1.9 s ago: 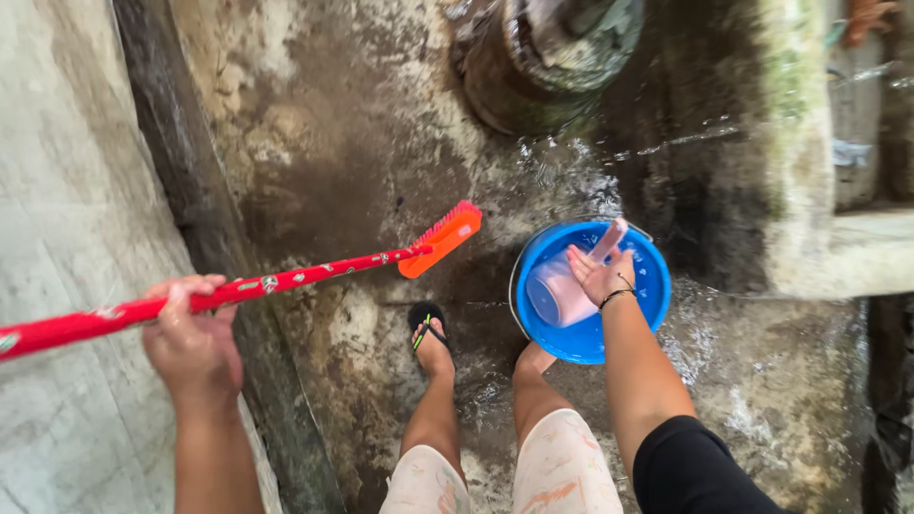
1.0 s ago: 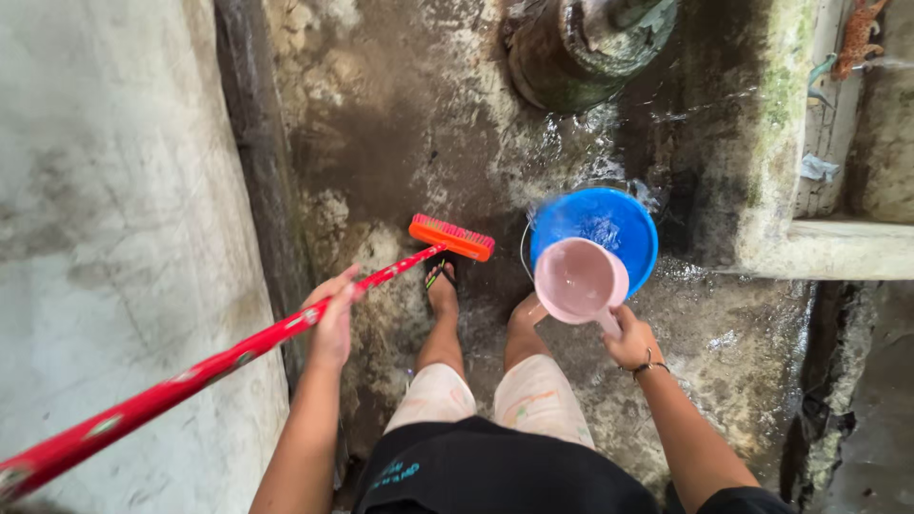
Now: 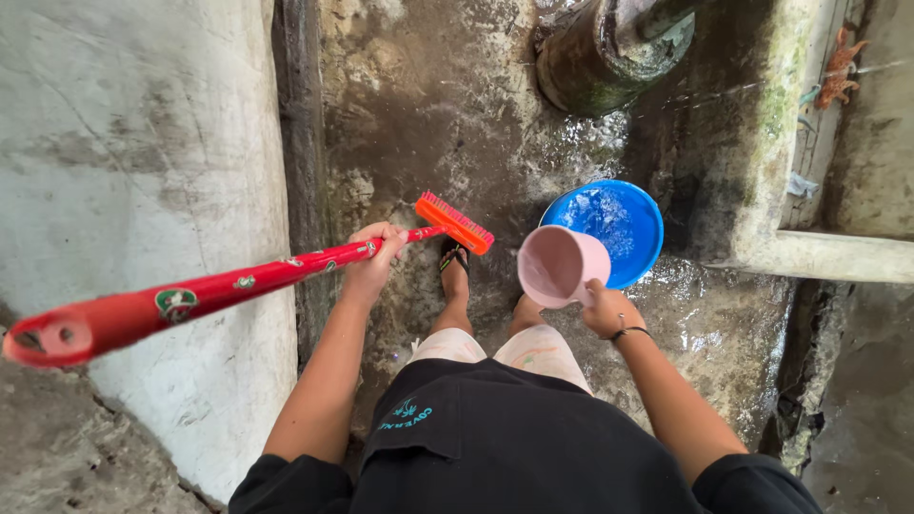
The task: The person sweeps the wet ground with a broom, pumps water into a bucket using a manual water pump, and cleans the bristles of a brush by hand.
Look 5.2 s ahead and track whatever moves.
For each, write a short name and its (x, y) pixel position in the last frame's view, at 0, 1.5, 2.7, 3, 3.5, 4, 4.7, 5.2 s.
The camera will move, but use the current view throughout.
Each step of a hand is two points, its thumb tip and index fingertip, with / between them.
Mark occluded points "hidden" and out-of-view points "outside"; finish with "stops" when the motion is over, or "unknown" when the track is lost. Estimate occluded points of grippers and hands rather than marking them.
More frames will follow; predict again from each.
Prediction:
red-handled orange scrub brush: (426, 233) (404, 203) (416, 155) (408, 173) (473, 139) (496, 12) outside (374, 60)
pink plastic water dipper: (561, 266) (530, 227) stops
left hand: (401, 234)/(394, 253) outside outside outside outside/(24, 408) (277, 287)/(295, 272) (510, 36)/outside (356, 167)/(361, 172)
right hand: (589, 306)/(588, 284) (490, 203)/(497, 192) (512, 94)/(510, 98) (520, 92)/(519, 87) (542, 77)/(551, 70) outside outside outside

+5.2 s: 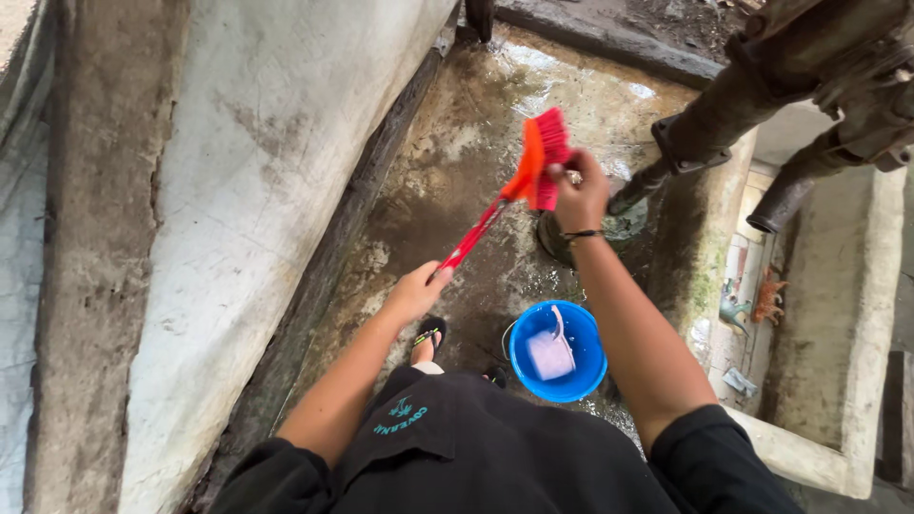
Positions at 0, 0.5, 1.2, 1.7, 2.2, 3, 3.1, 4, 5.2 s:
red-handled orange scrub brush: (493, 211) (467, 211) (470, 237) (467, 244) (468, 250) (449, 268) (447, 263) (459, 262) (446, 280)
left hand: (454, 273)/(450, 278) (427, 278)/(422, 287) (428, 300)/(423, 309) (426, 305)/(418, 309) (429, 312)/(418, 322) (410, 329)/(407, 339) (404, 324)/(398, 337) (412, 324)/(412, 344) (403, 340)/(405, 366)
right hand: (554, 165)/(560, 163) (524, 155)/(527, 155) (528, 183)/(528, 164) (510, 189)/(524, 185) (532, 193)/(538, 197) (601, 180)/(604, 184) (613, 186)/(615, 188) (500, 236)/(509, 229) (528, 246)/(521, 245)

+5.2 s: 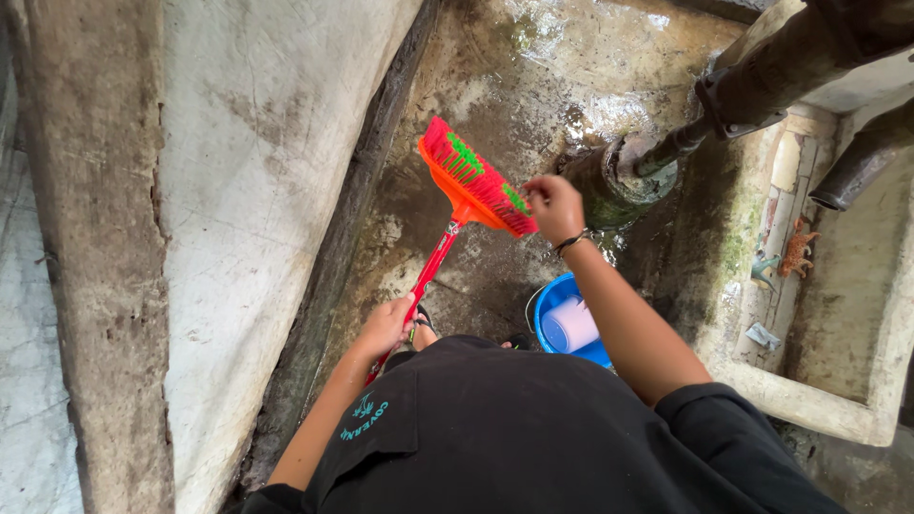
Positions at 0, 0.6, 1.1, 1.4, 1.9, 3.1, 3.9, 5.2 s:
red-handled orange scrub brush: (451, 230) (455, 233) (448, 240) (433, 237) (439, 231) (448, 230) (437, 231) (452, 230)
left hand: (410, 294)/(415, 319) (412, 300)/(416, 324) (408, 307)/(412, 330) (403, 309)/(409, 317) (401, 295)/(406, 307) (412, 296)/(408, 304) (407, 294)/(403, 303) (421, 296)/(420, 304)
right hand: (537, 188)/(531, 187) (510, 208)/(517, 203) (584, 159)/(586, 166) (596, 168)/(605, 157) (571, 181)/(568, 174) (546, 203)/(548, 201) (615, 165)/(614, 169) (575, 182)/(581, 183)

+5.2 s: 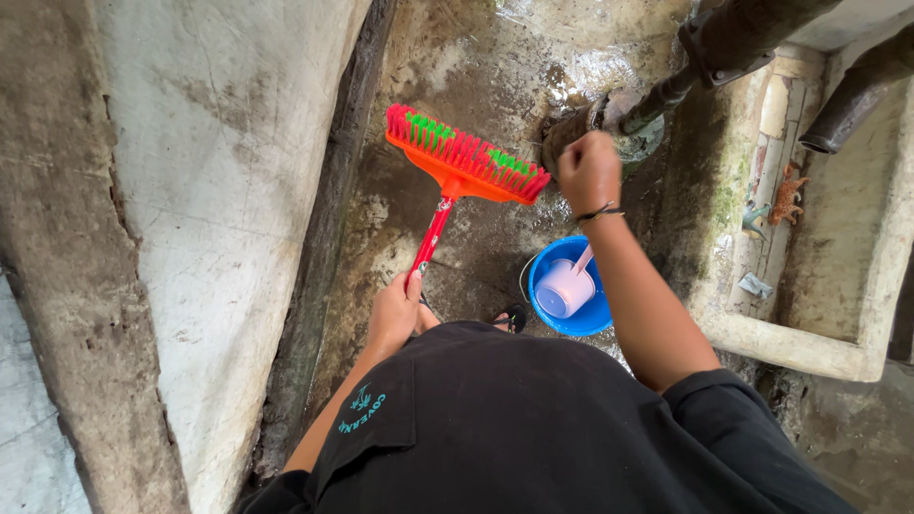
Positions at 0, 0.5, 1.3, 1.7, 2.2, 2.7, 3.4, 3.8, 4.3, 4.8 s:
red-handled orange scrub brush: (444, 206) (447, 212) (461, 207) (459, 216) (460, 232) (461, 233) (455, 216) (424, 237) (369, 233) (351, 207)
left hand: (416, 274)/(416, 283) (412, 277)/(420, 298) (428, 274)/(434, 298) (423, 283)/(428, 306) (420, 289)/(423, 315) (416, 289)/(418, 316) (419, 287)/(426, 312) (399, 297)/(406, 321) (357, 293)/(366, 316) (340, 277)/(350, 299)
right hand: (569, 150)/(576, 151) (562, 173)/(554, 163) (574, 160)/(572, 161) (629, 122)/(625, 127) (574, 162)/(563, 155) (558, 206)/(560, 192) (576, 146)/(573, 153) (619, 92)/(613, 99) (525, 119)/(517, 99) outside

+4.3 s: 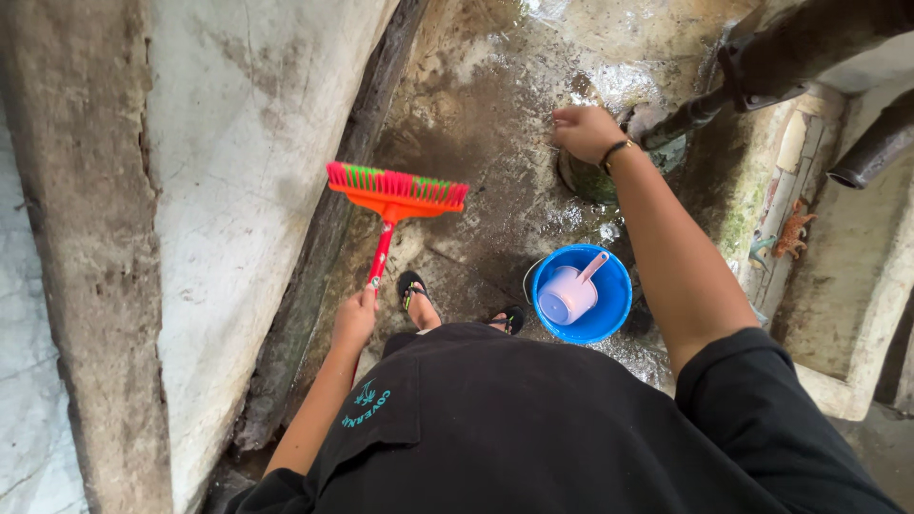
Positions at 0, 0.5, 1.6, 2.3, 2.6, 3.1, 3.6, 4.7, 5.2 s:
red-handled orange scrub brush: (387, 230) (375, 203) (399, 205) (402, 247) (407, 252) (407, 267) (422, 289) (409, 287) (426, 295)
left hand: (369, 288)/(375, 312) (356, 271)/(362, 293) (378, 272)/(383, 288) (379, 300)/(387, 313) (383, 307)/(391, 321) (381, 316)/(388, 333) (390, 330)/(396, 339) (384, 331)/(395, 333) (395, 338)/(401, 340)
right hand: (558, 136)/(552, 115) (593, 4)/(596, 4) (491, 167)/(480, 155) (449, 238)/(465, 221) (480, 224)/(479, 226) (534, 178)/(534, 183) (457, 227)/(463, 229) (531, 164)/(538, 180) (434, 230)/(425, 218)

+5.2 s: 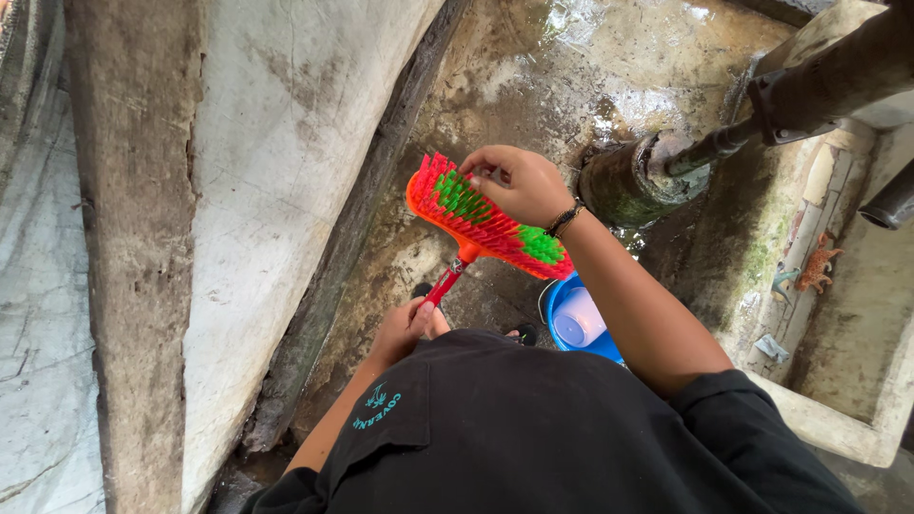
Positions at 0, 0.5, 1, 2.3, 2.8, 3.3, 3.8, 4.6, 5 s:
red-handled orange scrub brush: (457, 266) (463, 273) (464, 282) (453, 243) (456, 248) (463, 250) (455, 251) (469, 264) (462, 255)
left hand: (429, 305)/(432, 312) (433, 308)/(434, 307) (433, 315)/(434, 318) (430, 282)/(431, 300) (430, 286)/(432, 299) (434, 289)/(436, 303) (432, 288)/(436, 305) (440, 300)/(439, 303) (436, 291)/(436, 299)
right hand: (477, 182)/(468, 173) (478, 208)/(478, 193) (485, 216)/(486, 224) (476, 178)/(489, 172) (553, 108)/(549, 115) (486, 145)/(479, 148) (503, 184)/(503, 182) (516, 199)/(523, 197) (548, 144)/(545, 155)

